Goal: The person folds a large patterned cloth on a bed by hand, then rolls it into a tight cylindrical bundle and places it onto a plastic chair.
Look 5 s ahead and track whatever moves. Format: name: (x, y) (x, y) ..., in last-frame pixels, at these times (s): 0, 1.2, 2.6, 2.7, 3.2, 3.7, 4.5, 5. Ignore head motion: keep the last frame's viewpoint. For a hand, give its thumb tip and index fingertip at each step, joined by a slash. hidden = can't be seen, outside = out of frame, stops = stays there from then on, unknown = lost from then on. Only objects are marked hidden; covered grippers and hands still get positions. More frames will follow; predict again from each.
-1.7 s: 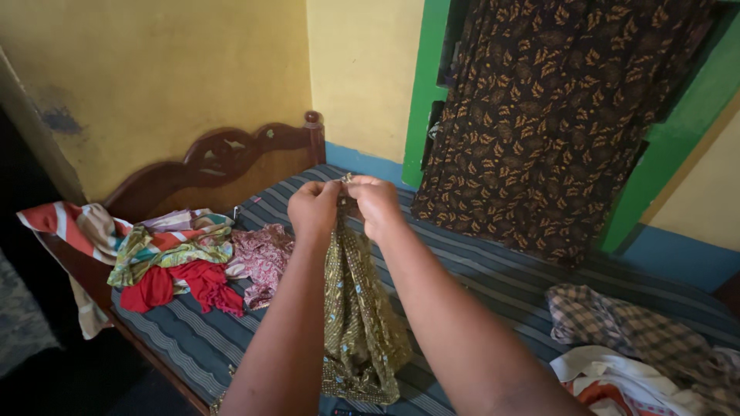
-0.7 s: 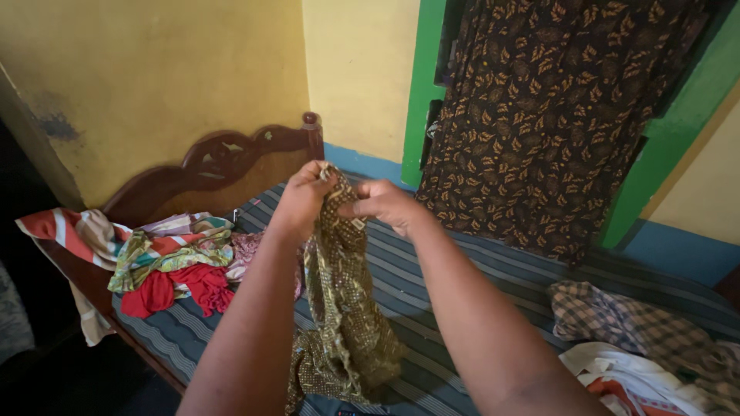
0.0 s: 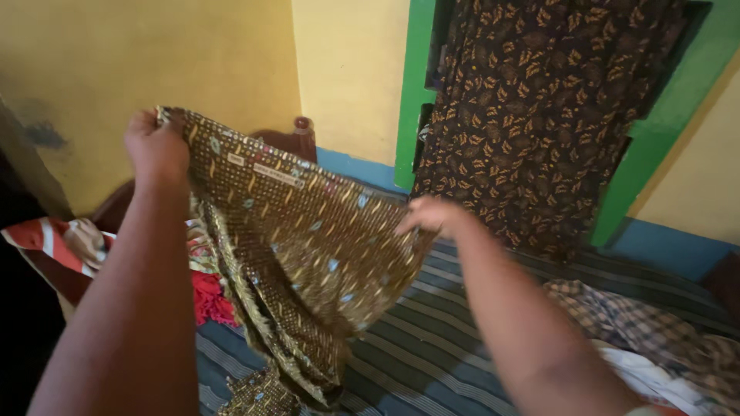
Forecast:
olive-yellow patterned cloth: (306, 248) (296, 181) (253, 248) (234, 245) (43, 337) outside (149, 284) (212, 328)
left hand: (173, 110)/(171, 111) (70, 23)/(58, 27) (187, 66)/(188, 59) (150, 78)/(146, 56) outside outside outside (19, 120)/(14, 113)

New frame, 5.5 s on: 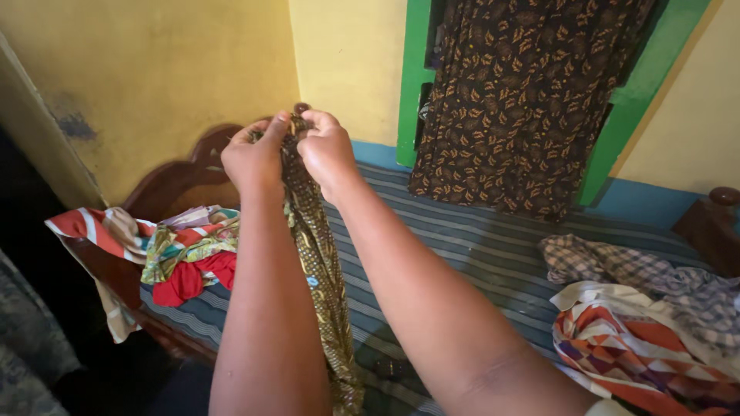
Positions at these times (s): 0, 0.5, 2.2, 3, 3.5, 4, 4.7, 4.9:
olive-yellow patterned cloth: (318, 254) (313, 264) (300, 189) (297, 201) (308, 199) (311, 197) (347, 263) (328, 242)
left hand: (279, 118)/(273, 125) (283, 165)/(287, 158) unknown
right hand: (302, 147)/(301, 118) (306, 198)/(302, 150) (304, 7)/outside (281, 50)/outside unknown

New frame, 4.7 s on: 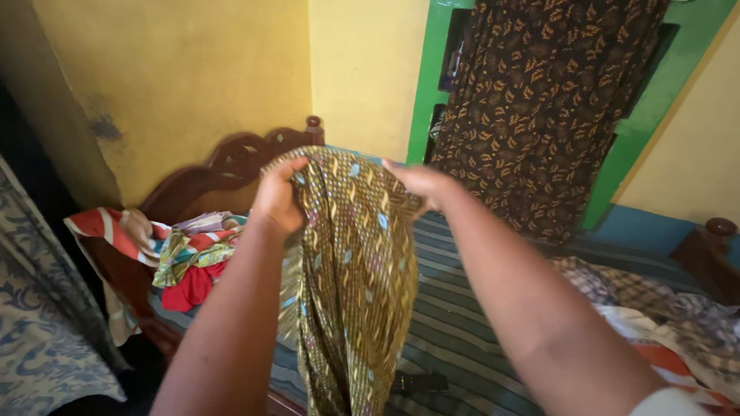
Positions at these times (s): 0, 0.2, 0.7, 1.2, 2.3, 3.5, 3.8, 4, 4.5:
olive-yellow patterned cloth: (353, 272) (334, 250) (321, 221) (317, 243) (341, 244) (333, 240) (290, 201) (275, 211) (302, 229)
left hand: (302, 158)/(320, 157) (277, 132)/(288, 134) (278, 137)/(287, 138) (245, 109)/(253, 122) (328, 132)/(325, 114) (288, 120)/(285, 135) (238, 165)/(262, 147) (207, 207)/(243, 171) (210, 171)/(258, 144)
right hand: (383, 162)/(384, 190) (399, 168)/(371, 209) (344, 97)/(355, 110) (366, 134)/(387, 148) (349, 139)/(326, 113) (324, 118)/(329, 128) (281, 120)/(273, 126) (285, 157)/(274, 172) (329, 154)/(322, 162)

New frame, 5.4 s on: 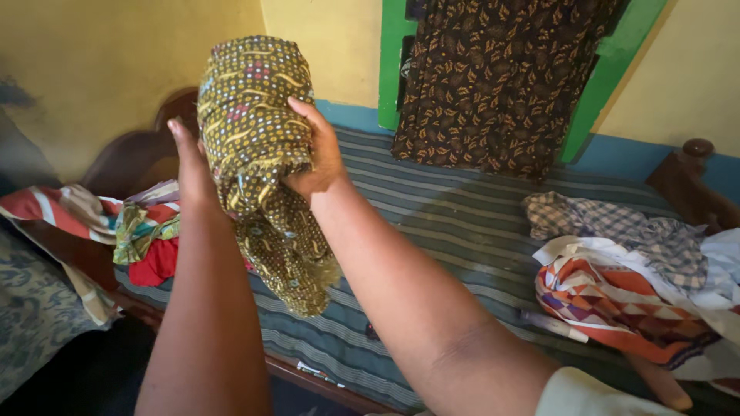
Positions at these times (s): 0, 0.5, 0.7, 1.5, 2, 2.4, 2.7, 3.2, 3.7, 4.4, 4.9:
olive-yellow patterned cloth: (260, 150) (265, 133) (263, 135) (265, 133) (249, 83) (268, 80) (284, 86) (279, 45) (276, 64) (308, 59) (298, 48)
left hand: (171, 127)/(223, 118) (164, 114)/(233, 90) (166, 114)/(225, 89) (179, 115)/(226, 83) (156, 18)/(204, 3) outside (253, 10)/(240, 3) (211, 4)/(253, 2) (203, 35)/(241, 14) (272, 9)/(270, 14) (238, 20)/(265, 13)
right hand: (292, 96)/(264, 92) (312, 89)/(277, 86) (308, 91)/(276, 91) (291, 78)/(279, 88) (262, 12)/outside (243, 10)/(251, 46) (262, 41)/(262, 52) outside (312, 27)/(290, 41) (332, 51)/(313, 59) (342, 31)/(314, 35)

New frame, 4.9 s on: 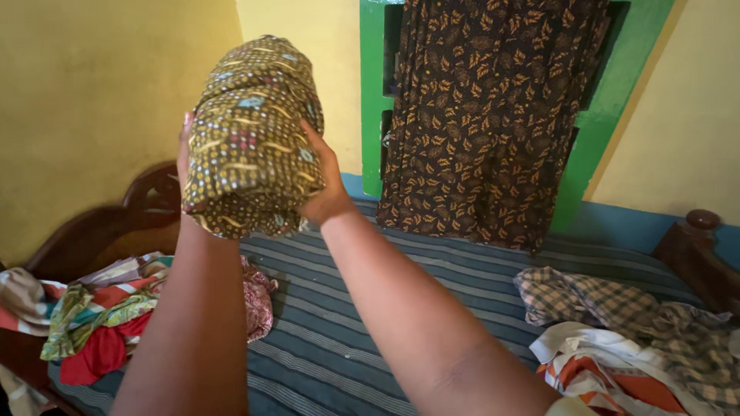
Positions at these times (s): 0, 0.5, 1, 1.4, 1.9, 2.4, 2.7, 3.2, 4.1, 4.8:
olive-yellow patterned cloth: (254, 139) (276, 155) (257, 192) (240, 205) (199, 264) (232, 318) (281, 320) (397, 396) hidden hidden
left hand: (185, 114)/(217, 106) (220, 143)/(246, 136) (221, 196)/(242, 184) (194, 215)/(224, 199) (135, 274)/(186, 244) (129, 316)/(202, 270) (193, 314)/(266, 263) (291, 356)/(379, 276) unknown
right hand: (304, 122)/(275, 125) (343, 139)/(288, 136) (312, 173)/(289, 172) (298, 182)/(272, 183) (263, 241)/(220, 238) (320, 316)/(266, 284) (395, 318)/(330, 285) unknown

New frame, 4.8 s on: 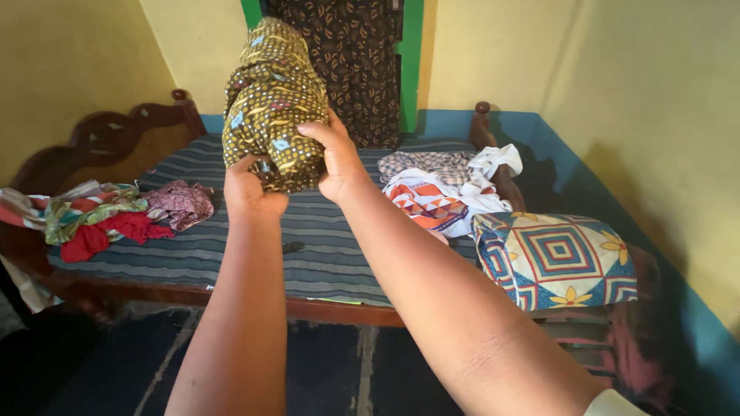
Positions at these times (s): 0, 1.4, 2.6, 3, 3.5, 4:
olive-yellow patterned cloth: (275, 107) (357, 172) (512, 233) (495, 264) (460, 296) (459, 319)
left hand: (259, 147)/(262, 128) (328, 227)/(329, 193) (491, 265)/(487, 241) (480, 290)/(477, 270) (447, 312)/(443, 300) (452, 329)/(440, 316)
right hand: (303, 128)/(304, 99) (401, 212)/(391, 165) (566, 233)/(540, 228) (523, 282)/(515, 263) (482, 316)/(479, 298) (474, 344)/(472, 334)

